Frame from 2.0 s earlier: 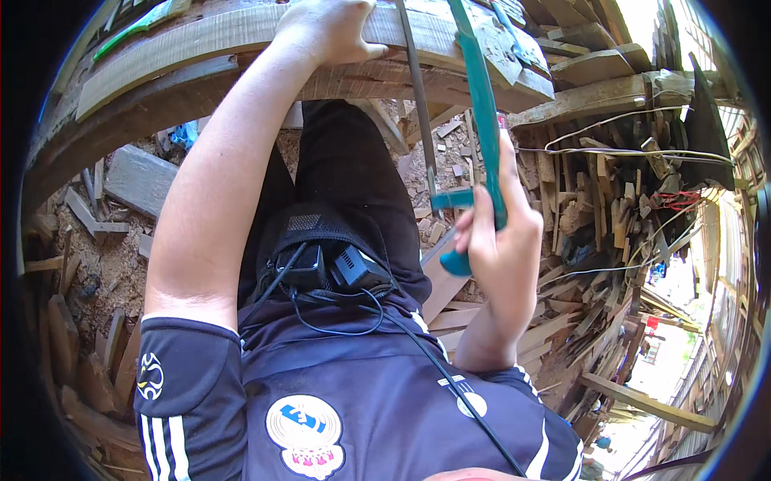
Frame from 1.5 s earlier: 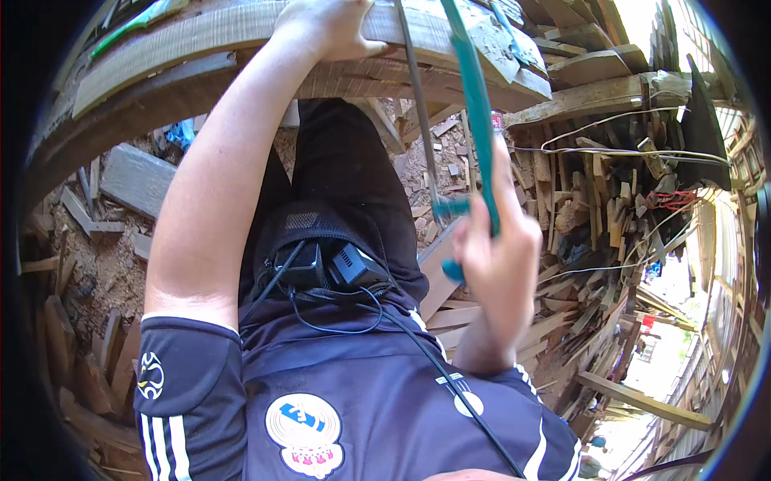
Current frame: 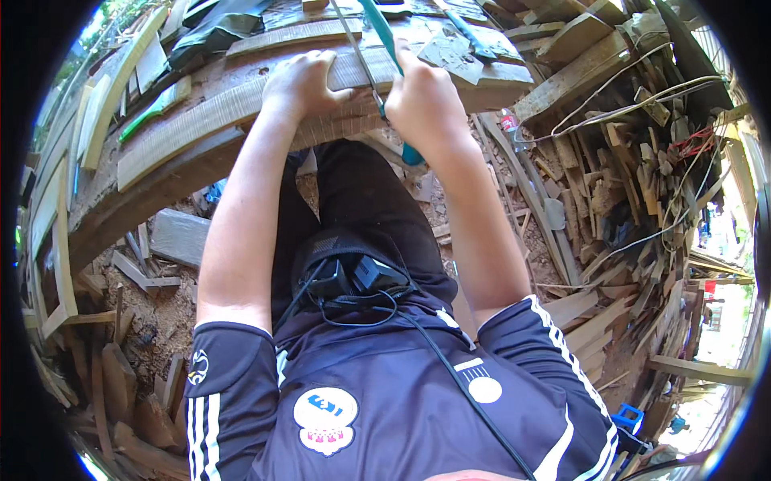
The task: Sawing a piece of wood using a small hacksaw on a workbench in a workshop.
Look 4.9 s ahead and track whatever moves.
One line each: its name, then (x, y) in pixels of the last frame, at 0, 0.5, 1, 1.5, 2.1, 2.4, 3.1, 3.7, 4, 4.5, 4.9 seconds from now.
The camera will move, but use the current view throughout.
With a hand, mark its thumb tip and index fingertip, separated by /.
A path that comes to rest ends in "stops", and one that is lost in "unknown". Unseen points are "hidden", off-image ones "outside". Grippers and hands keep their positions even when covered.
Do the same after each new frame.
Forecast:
small green hacksaw: (385, 36) (391, 57) (428, 93) (432, 99) (432, 100) (391, 39) (405, 60) (361, 25) (376, 14) (379, 38) (410, 123)
right hand: (401, 88)/(402, 51) (415, 102)/(412, 58) (453, 162)/(448, 105) (459, 184)/(457, 128) (460, 184)/(454, 129) (405, 70)/(401, 32) (432, 117)/(431, 71) (396, 63)/(388, 29) (392, 73)/(400, 37) (381, 110)/(387, 106) (420, 214)/(444, 180)

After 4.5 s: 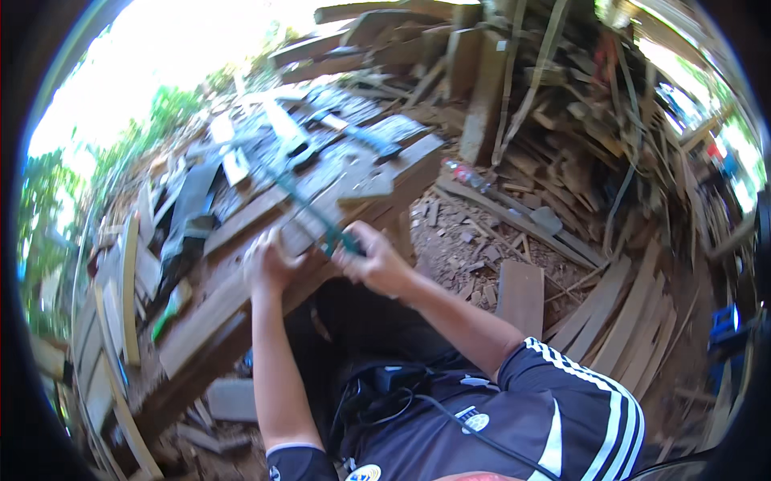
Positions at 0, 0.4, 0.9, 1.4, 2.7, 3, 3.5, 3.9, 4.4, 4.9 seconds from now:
small green hacksaw: (301, 202) (352, 262) (360, 247) (291, 212) (338, 219) (332, 248) (374, 257) (348, 248) (338, 235) (311, 221)
left hand: (307, 253)/(275, 232) (303, 248)/(270, 228) (289, 247)/(259, 225) (274, 255)/(254, 232) (311, 249)/(277, 221) (308, 248)/(271, 220) (290, 249)/(275, 231) (311, 245)/(278, 219) stops
right hand: (333, 257)/(337, 249) (397, 321)/(398, 288) (390, 296)/(393, 255) (329, 265)/(321, 225) (389, 296)/(388, 262) (390, 321)/(387, 297) (433, 328)/(431, 297) (416, 318)/(411, 285) (397, 287)/(383, 251) (353, 258)/(339, 223)

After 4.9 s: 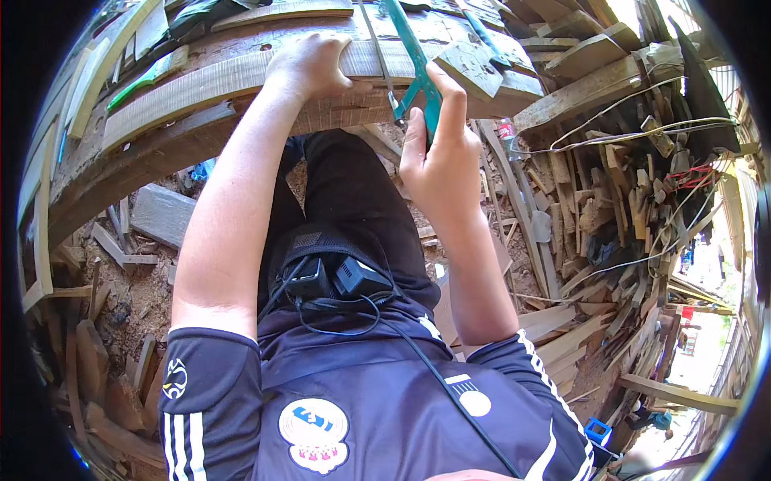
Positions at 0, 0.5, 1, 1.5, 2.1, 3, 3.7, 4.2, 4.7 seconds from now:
small green hacksaw: (412, 51) (419, 53) (431, 72) (439, 90) (419, 91) (438, 94) (453, 113) stops
left hand: (364, 84)/(341, 39) (359, 79)/(341, 39) (352, 73)/(341, 39) (335, 65)/(331, 50) (356, 76)/(339, 39) (364, 79)/(339, 36) (347, 68)/(334, 48) stops
right hand: (421, 121)/(443, 76) (423, 118)/(446, 80) (432, 135)/(459, 98) (438, 166)/(468, 131) (418, 180)/(448, 142) (452, 180)/(474, 141) (453, 207)/(479, 173) (451, 220)/(480, 188) (459, 212)/(490, 173)

